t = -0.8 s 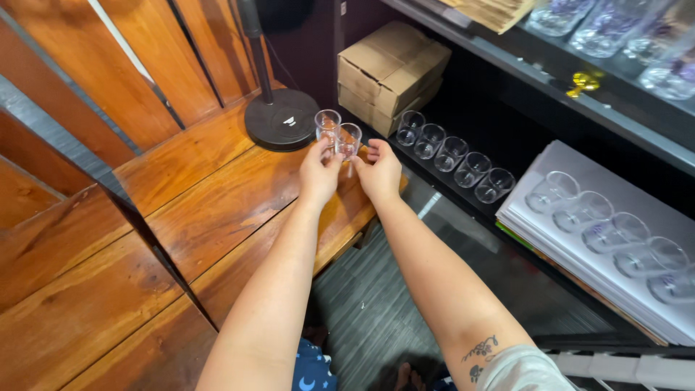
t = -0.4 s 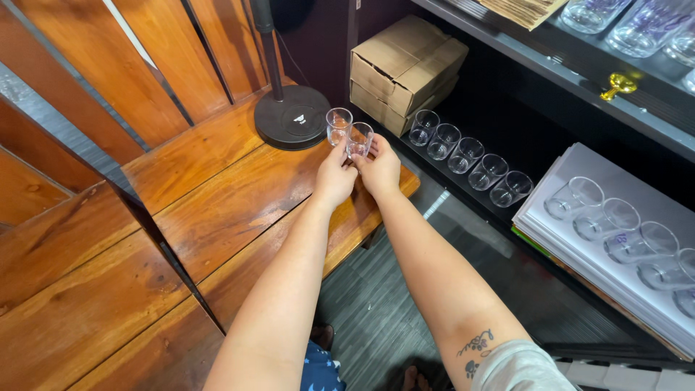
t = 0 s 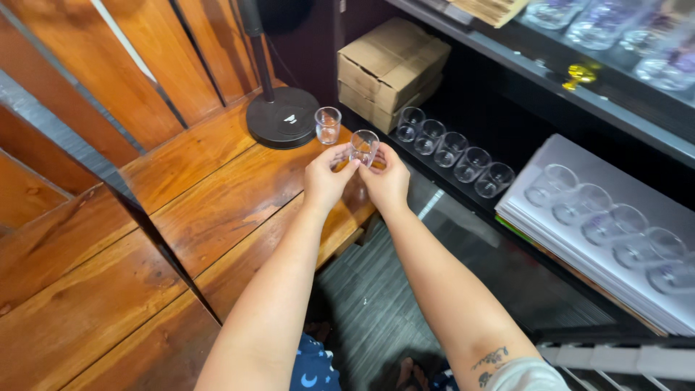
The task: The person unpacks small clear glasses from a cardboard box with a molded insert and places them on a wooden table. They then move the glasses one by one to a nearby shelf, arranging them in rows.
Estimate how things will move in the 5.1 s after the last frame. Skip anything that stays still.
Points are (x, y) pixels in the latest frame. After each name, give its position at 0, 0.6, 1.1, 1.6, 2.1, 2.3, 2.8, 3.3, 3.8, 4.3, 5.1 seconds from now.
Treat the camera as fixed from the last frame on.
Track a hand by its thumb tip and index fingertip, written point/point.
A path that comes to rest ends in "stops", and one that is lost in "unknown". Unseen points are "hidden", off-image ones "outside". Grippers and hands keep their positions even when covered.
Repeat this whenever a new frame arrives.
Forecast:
small clear glass: (363, 149) (489, 192) outside outside outside outside outside stops
small clear glass: (328, 125) (328, 125) (328, 125) (328, 125) (328, 125) (328, 125) (328, 125) (328, 125) (328, 125) (328, 125) (348, 139)
left hand: (359, 162)/(349, 142) (487, 213)/(470, 188) outside outside outside outside outside (477, 254)/(477, 238) (369, 197)/(369, 191) (312, 140)/(300, 122) (346, 148)/(334, 126)
right hand: (355, 163)/(374, 141) (468, 214)/(505, 184) outside outside outside outside outside (471, 243)/(478, 230) (366, 193)/(367, 184) (324, 147)/(342, 129) (343, 155)/(357, 133)

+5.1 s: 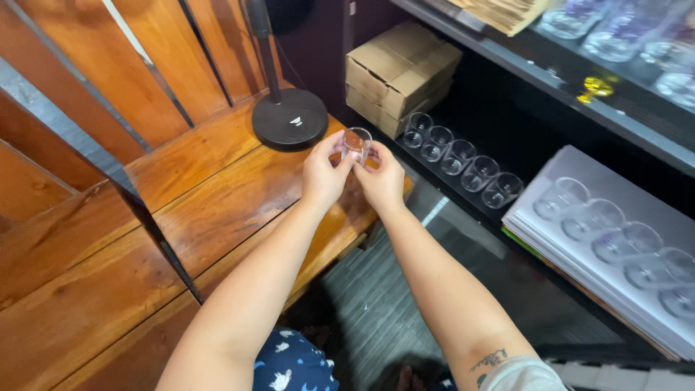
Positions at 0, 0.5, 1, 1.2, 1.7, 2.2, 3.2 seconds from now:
small clear glass: (355, 146) (503, 231) outside outside outside outside outside
left hand: (353, 155)/(341, 132) (506, 246)/(491, 204) outside outside outside outside outside
right hand: (350, 163)/(365, 140) (484, 247)/(520, 220) outside outside outside outside outside

